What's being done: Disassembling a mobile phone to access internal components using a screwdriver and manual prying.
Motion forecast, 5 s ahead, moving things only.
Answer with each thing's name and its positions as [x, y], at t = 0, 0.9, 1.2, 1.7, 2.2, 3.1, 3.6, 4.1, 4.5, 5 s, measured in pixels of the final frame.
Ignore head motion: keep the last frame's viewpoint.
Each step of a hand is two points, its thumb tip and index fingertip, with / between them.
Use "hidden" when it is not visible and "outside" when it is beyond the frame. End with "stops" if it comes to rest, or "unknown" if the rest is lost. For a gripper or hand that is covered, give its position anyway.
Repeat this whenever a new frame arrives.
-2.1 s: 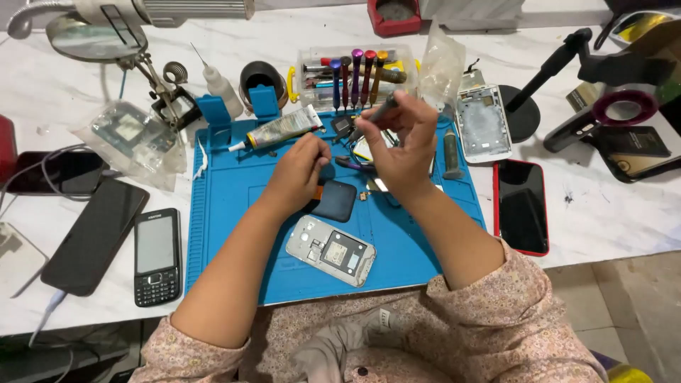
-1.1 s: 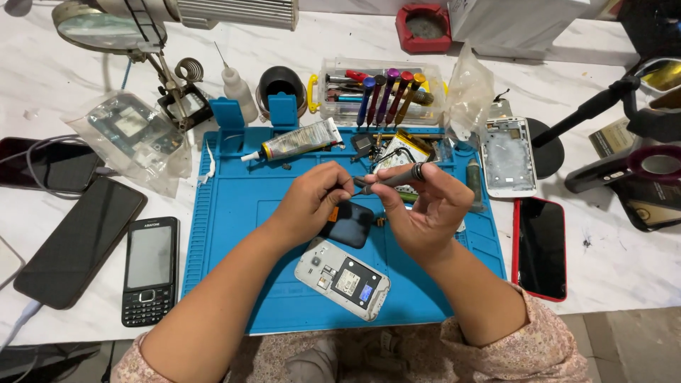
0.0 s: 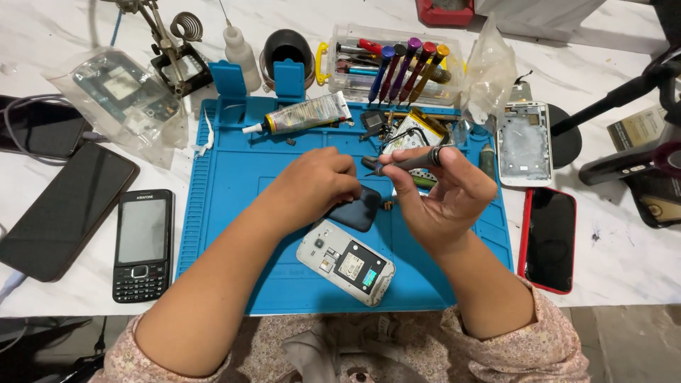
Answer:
grey precision screwdriver: [410, 163] [525, 102] [524, 100] [524, 98] [514, 98] [529, 96] [433, 137] [411, 157] stops
left hand: [356, 192]/[355, 194] [345, 178]/[346, 184] [339, 181]/[346, 187] [338, 182]/[344, 187] [342, 177]/[344, 188] [340, 173]/[342, 184] [353, 163]/[356, 171] stops
right hand: [386, 169]/[448, 148] [511, 106]/[548, 84] [517, 103]/[545, 83] [516, 102]/[544, 80] [507, 102]/[533, 82] [521, 95]/[556, 75] [418, 142]/[477, 121] [397, 163]/[454, 136] [398, 163]/[456, 137] [398, 164]/[459, 140]

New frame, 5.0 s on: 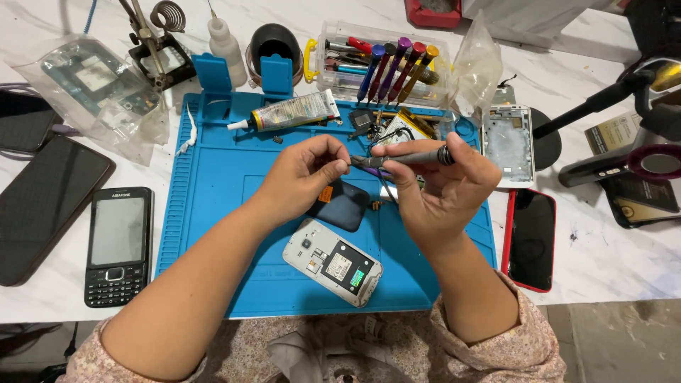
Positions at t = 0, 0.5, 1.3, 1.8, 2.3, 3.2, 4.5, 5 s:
grey precision screwdriver: [409, 160] [373, 176] [297, 240] [293, 243] [291, 246] [290, 246] [292, 241] [283, 246]
left hand: [347, 162]/[347, 167] [308, 121]/[316, 126] [273, 106]/[286, 111] stops
right hand: [392, 164]/[456, 142] [358, 188]/[398, 155] [298, 252]/[300, 227] [295, 253]/[294, 231] [293, 256]/[290, 233] [292, 256]/[291, 234] [294, 254]/[289, 229] [292, 258]/[282, 238]

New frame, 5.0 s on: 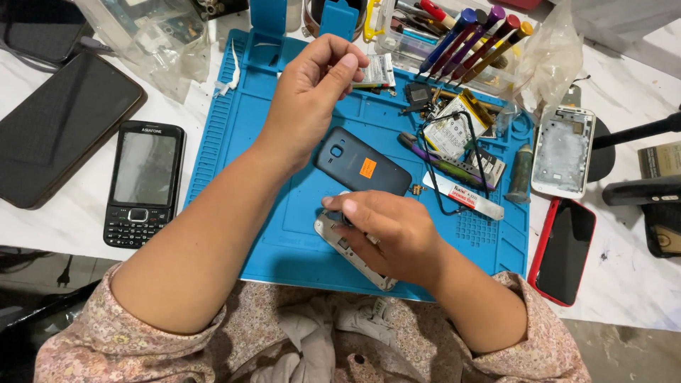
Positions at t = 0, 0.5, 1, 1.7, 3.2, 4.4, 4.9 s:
grey precision screwdriver: [339, 216] [342, 216] [342, 216] [340, 216] [341, 231] [340, 217] [332, 216]
left hand: [351, 58]/[364, 67] [355, 58]/[366, 68] [342, 175]/[353, 185] [342, 189]/[339, 196] [365, 149]/[363, 149] [383, 125]/[382, 128] [382, 120]/[381, 113]
right hand: [339, 230]/[349, 208] [329, 222]/[357, 214] [335, 218]/[332, 211] [344, 223]/[341, 217] [325, 230]/[332, 213] [323, 223]/[351, 214] [349, 220]/[338, 210]

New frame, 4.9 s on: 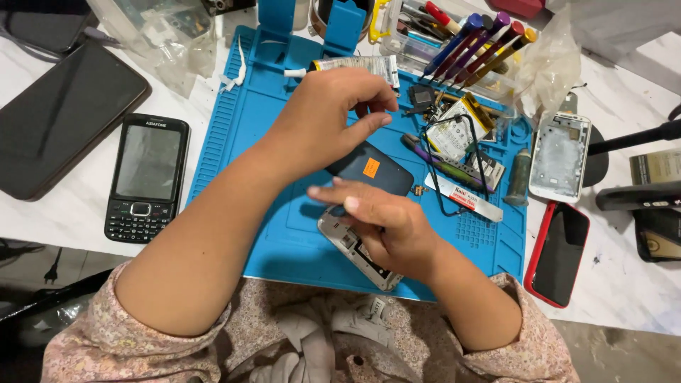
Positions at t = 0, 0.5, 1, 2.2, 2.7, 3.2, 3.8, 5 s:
grey precision screwdriver: [340, 211] [342, 214] [346, 210] [335, 222] [333, 220] [333, 213] [345, 212] [382, 173]
left hand: [390, 118]/[389, 111] [393, 127]/[389, 127] [391, 125]/[394, 127] [390, 125]/[392, 127] [390, 130]/[392, 132] [389, 131]/[393, 131] [385, 128]/[386, 133] [388, 124]/[389, 125]
right hand: [355, 215]/[348, 204] [331, 222]/[356, 203] [328, 221]/[359, 200] [338, 227]/[323, 228] [342, 226]/[324, 229] [327, 217]/[331, 217] [332, 219]/[344, 196] [372, 186]/[407, 161]

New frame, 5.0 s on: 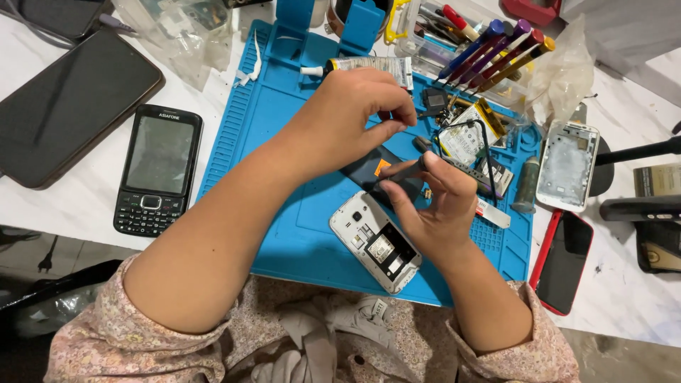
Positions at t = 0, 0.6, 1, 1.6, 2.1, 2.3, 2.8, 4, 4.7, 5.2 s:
grey precision screwdriver: [399, 174] [396, 177] [388, 189] [381, 196] [377, 200] [389, 195] [535, 203] [539, 203] [539, 195] [446, 273]
left hand: [406, 125]/[407, 126] [405, 127]/[407, 128] [404, 126]/[408, 129] [404, 125]/[407, 128] [404, 125]/[407, 127] [412, 122]/[417, 117] [432, 143]/[433, 148] [442, 160]/[442, 160] [419, 108]/[423, 94] [399, 77]/[398, 73]
right hand: [387, 187]/[427, 163] [381, 192]/[425, 163] [371, 196]/[406, 184] [369, 193]/[400, 195] [378, 195]/[389, 203] [370, 201]/[396, 188] [503, 197]/[611, 239] [506, 199]/[614, 243] [508, 188]/[619, 228] [410, 269]/[501, 298]

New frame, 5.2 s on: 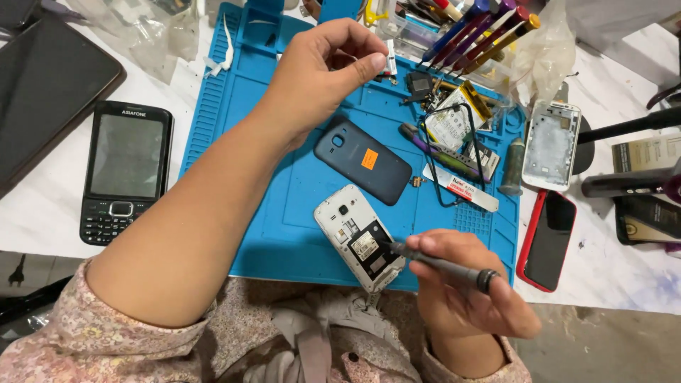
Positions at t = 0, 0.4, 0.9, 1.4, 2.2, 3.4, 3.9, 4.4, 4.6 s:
grey precision screwdriver: [444, 266] [444, 248] [417, 276] [431, 272] [465, 265] [476, 260] [402, 225] [383, 221] [381, 223]
left hand: [385, 60]/[384, 56] [379, 56]/[381, 53] [367, 51]/[367, 35] [368, 49]/[364, 40] [368, 51]/[365, 37] [369, 216]/[373, 206] [343, 211]/[349, 189] [327, 200]/[336, 184] [340, 208]/[341, 187]
right hand: [406, 263]/[503, 290] [427, 247]/[492, 266] [400, 280]/[459, 293] [413, 273]/[475, 289] [450, 266]/[516, 285] [454, 265]/[525, 276] [383, 235]/[443, 225] [369, 228]/[420, 219] [364, 230]/[418, 217]

